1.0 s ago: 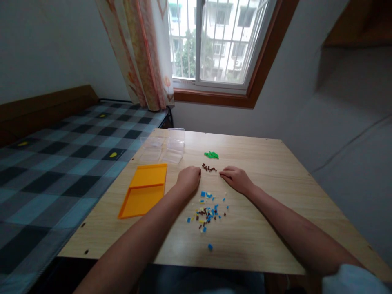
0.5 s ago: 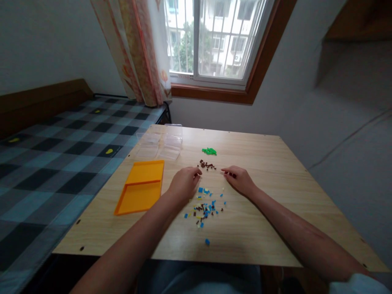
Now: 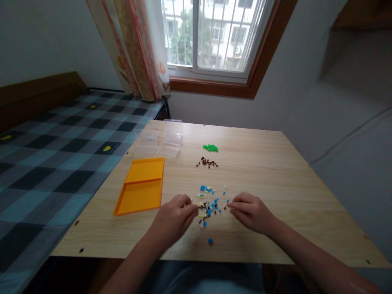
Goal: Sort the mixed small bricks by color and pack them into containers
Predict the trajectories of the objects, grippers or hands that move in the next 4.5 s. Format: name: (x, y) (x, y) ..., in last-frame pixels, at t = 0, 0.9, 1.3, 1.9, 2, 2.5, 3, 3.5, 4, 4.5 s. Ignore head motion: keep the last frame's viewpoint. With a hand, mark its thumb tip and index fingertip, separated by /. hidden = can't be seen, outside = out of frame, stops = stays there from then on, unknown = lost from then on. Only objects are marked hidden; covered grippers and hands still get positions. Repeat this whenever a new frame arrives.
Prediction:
small brown brick: (225, 208) (228, 211) (228, 212) (238, 195) (236, 187) (217, 166) hidden hidden hidden hidden
left hand: (196, 212)/(197, 213) (197, 213)/(199, 213) (199, 214)/(201, 214) (189, 230)/(192, 229) (183, 231)/(187, 230) (184, 192)/(185, 196) (204, 165)/(206, 165) (199, 222)/(203, 220) (199, 224)/(202, 224) (197, 223)/(197, 225)
right hand: (233, 211)/(227, 208) (233, 214)/(230, 214) (233, 214)/(230, 215) (242, 197)/(238, 197) (240, 189)/(237, 189) (221, 169)/(219, 170) (225, 180)/(221, 180) (223, 218)/(216, 212) (220, 220)/(213, 216) (223, 217)/(222, 218)

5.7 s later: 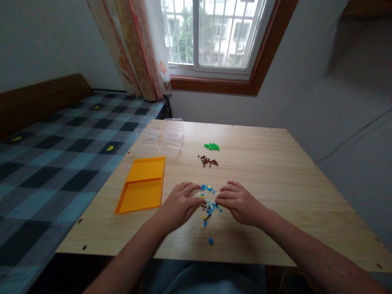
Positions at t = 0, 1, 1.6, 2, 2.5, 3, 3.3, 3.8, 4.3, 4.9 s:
left hand: (199, 205)/(206, 203) (197, 207)/(206, 207) (193, 210)/(207, 209) (192, 209)/(208, 206) (191, 209)/(206, 207) (187, 208)/(203, 204) (186, 205)/(197, 207) (188, 209)/(203, 209) (192, 205)/(200, 199) (195, 175)/(198, 167)
right hand: (227, 204)/(215, 204) (226, 204)/(216, 204) (221, 208)/(209, 207) (222, 207)/(209, 204) (223, 207)/(208, 201) (224, 210)/(206, 200) (216, 205)/(200, 196) (220, 211)/(201, 202) (211, 176)/(201, 167) (221, 213)/(204, 209)

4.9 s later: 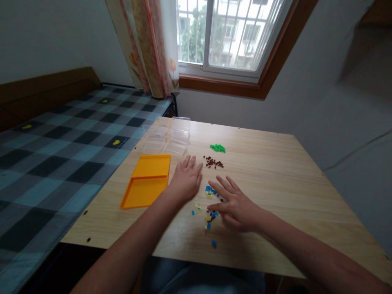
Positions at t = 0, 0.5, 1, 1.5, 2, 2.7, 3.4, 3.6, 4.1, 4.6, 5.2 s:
left hand: (200, 175)/(203, 167) (197, 218)/(205, 216) (198, 208)/(206, 202) (199, 179)/(204, 169) (205, 208)/(207, 210) (204, 218)/(208, 217) (205, 215)/(210, 211) (202, 213)/(203, 210) (206, 218)/(211, 214) (202, 202)/(206, 198) (202, 176)/(201, 177)
right hand: (225, 216)/(207, 210) (209, 178)/(201, 170) (236, 205)/(220, 202) (231, 185)/(220, 179) (237, 205)/(221, 202) (234, 210)/(216, 204) (225, 215)/(214, 211) (225, 217)/(213, 212) (226, 218)/(215, 212) (222, 220)/(211, 210) (227, 200)/(221, 193)

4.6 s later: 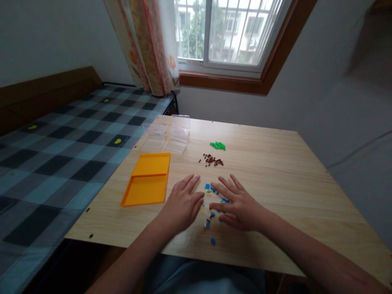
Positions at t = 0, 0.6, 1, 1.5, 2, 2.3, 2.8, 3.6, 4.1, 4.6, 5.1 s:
left hand: (201, 200)/(205, 196) (202, 174)/(201, 175) (206, 184)/(212, 181) (197, 217)/(210, 220) (205, 219)/(208, 222) (206, 219)/(209, 221) (205, 219)/(208, 221) (200, 172)/(200, 175) (198, 207)/(199, 211) (200, 210)/(198, 215) (203, 167)/(202, 168)
right hand: (221, 218)/(210, 207) (227, 198)/(221, 191) (226, 185)/(218, 178) (222, 224)/(212, 218) (220, 217)/(217, 217) (221, 214)/(216, 215) (219, 217)/(215, 216) (223, 171)/(222, 170) (246, 173)/(241, 170) (246, 172)/(241, 170) (234, 177)/(230, 165)

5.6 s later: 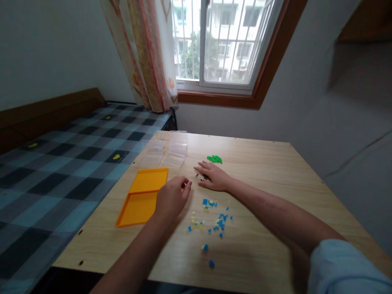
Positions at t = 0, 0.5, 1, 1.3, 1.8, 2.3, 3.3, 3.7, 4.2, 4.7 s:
bunch of small brown bricks: (205, 177) (208, 174) (212, 171) stops
blue square brick: (205, 202) (205, 202) (205, 202) (205, 202) (206, 202) (204, 193) (200, 178) stops
left hand: (189, 183)/(188, 187) (193, 187)/(188, 196) (196, 190)/(191, 198) (198, 193)/(198, 199) (205, 202)/(208, 204) (202, 182)/(202, 183) (205, 200)/(200, 203) (207, 200)/(201, 202) (203, 201)/(198, 202) (206, 203)/(199, 203)
right hand: (199, 185)/(194, 169) (196, 179)/(192, 181) (207, 174)/(203, 174) (226, 178)/(220, 171) (223, 201)/(219, 202) (219, 182)/(214, 182) (215, 200)/(213, 202) (217, 197)/(215, 201) (217, 217)/(214, 220) (218, 201)/(214, 204)

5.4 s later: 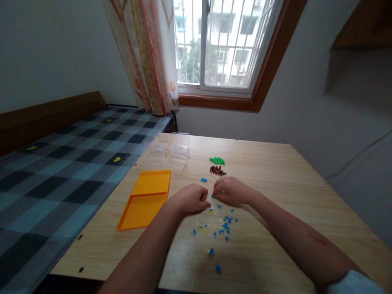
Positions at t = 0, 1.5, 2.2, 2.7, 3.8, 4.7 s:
left hand: (208, 205)/(200, 205) (212, 206)/(205, 203) (206, 206)/(201, 202) (210, 209)/(201, 204) (210, 202)/(202, 201) (219, 200)/(222, 202)
right hand: (217, 196)/(214, 199) (223, 201)/(223, 202) (226, 206)/(229, 203) (220, 206)/(229, 201) (225, 197)/(235, 198) (242, 232)/(232, 212)

